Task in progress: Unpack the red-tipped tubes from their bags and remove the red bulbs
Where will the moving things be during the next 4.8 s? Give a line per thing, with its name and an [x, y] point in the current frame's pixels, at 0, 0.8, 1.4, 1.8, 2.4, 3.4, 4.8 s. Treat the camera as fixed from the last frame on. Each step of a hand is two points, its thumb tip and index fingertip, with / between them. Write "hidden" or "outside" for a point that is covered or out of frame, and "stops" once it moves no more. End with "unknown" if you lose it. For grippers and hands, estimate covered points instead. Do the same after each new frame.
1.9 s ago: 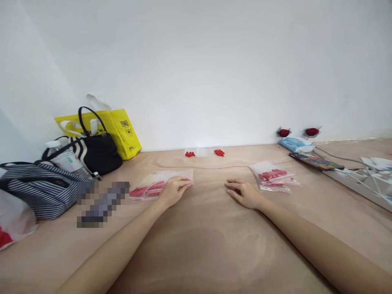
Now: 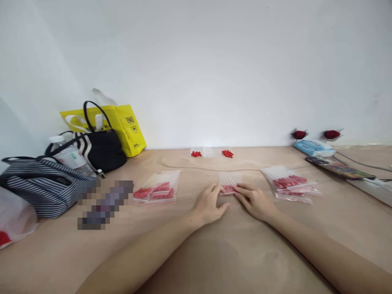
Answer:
clear zip bag: [229, 183] [226, 183] [222, 182] [221, 182] [220, 181] [214, 182] [212, 195]
left hand: [225, 205]/[224, 197] [220, 183]/[218, 189] [218, 186]/[209, 181] [220, 186]/[211, 181] [223, 193]/[214, 182] [219, 195]/[211, 176] [214, 201]/[214, 191]
right hand: [237, 195]/[230, 188] [230, 193]/[228, 195] [224, 196]/[224, 194] [222, 192]/[220, 195] [225, 190]/[225, 196] [221, 183]/[218, 187] [223, 204]/[223, 196]

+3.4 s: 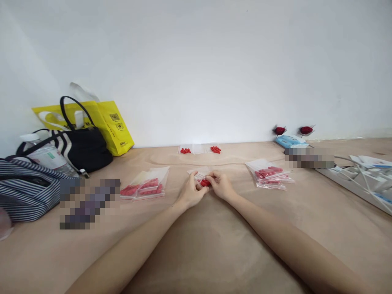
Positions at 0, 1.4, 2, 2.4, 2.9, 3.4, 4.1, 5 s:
clear zip bag: [202, 177] [200, 189] [202, 188] [198, 186] [198, 187] [198, 186] [197, 188] [197, 184]
bunch of red-tipped tubes: hidden [213, 185] [217, 183] [242, 180] [232, 178] [234, 181] stops
pair of red-tipped tubes: hidden hidden hidden [201, 182] [201, 182] [201, 182] [204, 182] [239, 171]
left hand: [206, 189]/[199, 172] [201, 195]/[201, 185] [200, 194]/[199, 186] [194, 193]/[191, 186] [194, 192]/[193, 185] [196, 192]/[196, 182] [193, 190]/[196, 187] [196, 195]/[192, 177]
right hand: [208, 178]/[205, 182] [210, 197]/[210, 189] [213, 188]/[213, 183] [244, 181]/[245, 177] [232, 186]/[225, 182] [230, 188]/[228, 179] [206, 186]/[203, 186] [241, 174]/[239, 171]

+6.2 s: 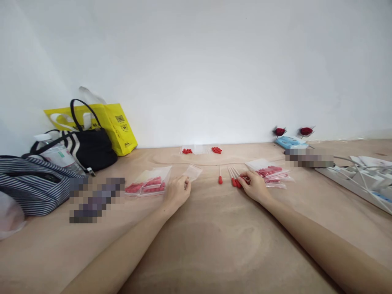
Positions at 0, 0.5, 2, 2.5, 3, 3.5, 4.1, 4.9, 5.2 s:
clear zip bag: [190, 175] [152, 172] [150, 175] stops
clear zip bag: [156, 180] [161, 181] [199, 179] [199, 179] [197, 179] [194, 178] [193, 177] [197, 188] [197, 200]
left hand: [187, 183]/[189, 186] [160, 175]/[158, 175] [197, 192]/[200, 194] [198, 191]/[196, 192] [198, 188]/[194, 193] [198, 189]/[195, 191] [197, 186]/[197, 190] [190, 189]/[195, 187] [193, 208]/[197, 201]
right hand: [239, 178]/[239, 178] [237, 178]/[236, 180] [216, 195]/[214, 189] [207, 191]/[200, 191] [203, 190]/[202, 190] [205, 187]/[203, 190] [201, 188]/[198, 191] [209, 197]/[206, 197] [211, 202]/[208, 199]

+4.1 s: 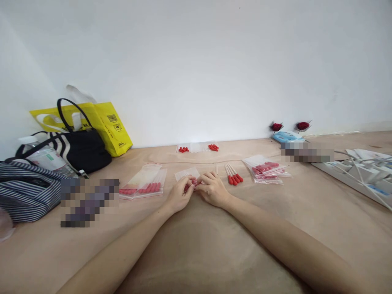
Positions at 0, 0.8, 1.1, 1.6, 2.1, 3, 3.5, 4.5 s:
clear zip bag: [189, 176] [193, 187] [193, 200] [194, 199] [195, 201] [197, 198] stops
bunch of red-tipped tubes: hidden hidden hidden [200, 201] [203, 200] [232, 188] [231, 169] [222, 175]
left hand: [194, 186]/[193, 190] [186, 188]/[192, 187] [190, 208]/[194, 200] [190, 205]/[194, 198] [191, 204]/[193, 197] stops
right hand: [197, 188]/[195, 190] [205, 197]/[203, 196] [208, 201]/[205, 198] [205, 210]/[204, 199] [205, 208]/[205, 201] [235, 189]/[235, 184] [232, 168]/[225, 166] [220, 178]/[224, 171]

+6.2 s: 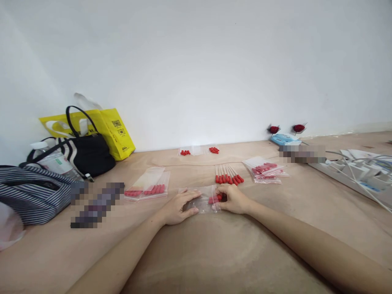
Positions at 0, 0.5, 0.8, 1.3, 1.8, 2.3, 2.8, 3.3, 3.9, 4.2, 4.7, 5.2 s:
clear zip bag: [203, 200] [204, 200] [202, 200] [191, 204] [174, 187] [159, 173] [165, 173] [153, 176] [156, 181] stops
clear zip bag of red-tipped tubes: [156, 189] [156, 189] [156, 189] [156, 189] [156, 189] [157, 188] [166, 184] [180, 186] [180, 186] [186, 185] [195, 185] [194, 185]
pair of red-tipped tubes: [214, 199] [233, 184] [232, 168] [211, 178] stops
left hand: [198, 211]/[204, 195] [196, 214]/[204, 196] [193, 200]/[194, 190] [183, 202]/[176, 191] unknown
right hand: [213, 207]/[218, 202] [232, 186]/[233, 184] [232, 169]/[231, 167] [208, 182]/[209, 182] [217, 192]/[215, 188] [228, 201]/[225, 196] [228, 201]/[226, 199] [228, 200]/[224, 198] [228, 200]/[224, 199] [225, 198]/[223, 198] [207, 197]/[204, 192] [205, 190]/[206, 192]

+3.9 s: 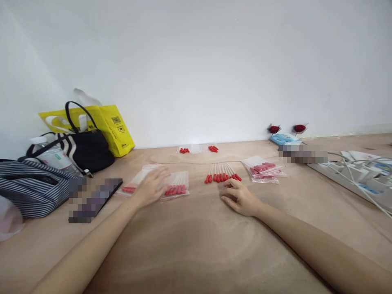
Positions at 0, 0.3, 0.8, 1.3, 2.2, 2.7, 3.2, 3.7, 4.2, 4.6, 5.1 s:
clear zip bag of red-tipped tubes: [177, 185] [183, 183] [192, 183] [191, 183] [192, 180] [192, 180] [191, 180] [189, 180] [189, 185] [191, 187] [200, 202]
left hand: [167, 184]/[169, 175] [190, 199]/[193, 184] [198, 195]/[199, 182] [193, 195]/[197, 188] [191, 190]/[194, 191] [193, 193]/[193, 195] [195, 191]/[197, 193] [192, 188]/[193, 192] [186, 183]/[188, 184] [189, 190]/[192, 188] [193, 204]/[200, 192]
right hand: [224, 199]/[220, 197] [222, 197]/[219, 196] [204, 195]/[201, 190] [202, 189]/[203, 190] [200, 190]/[198, 185] [199, 190]/[196, 192] [198, 190]/[195, 194] [195, 192]/[194, 195] [201, 194]/[200, 194] [201, 193]/[201, 190] [212, 202]/[208, 195]

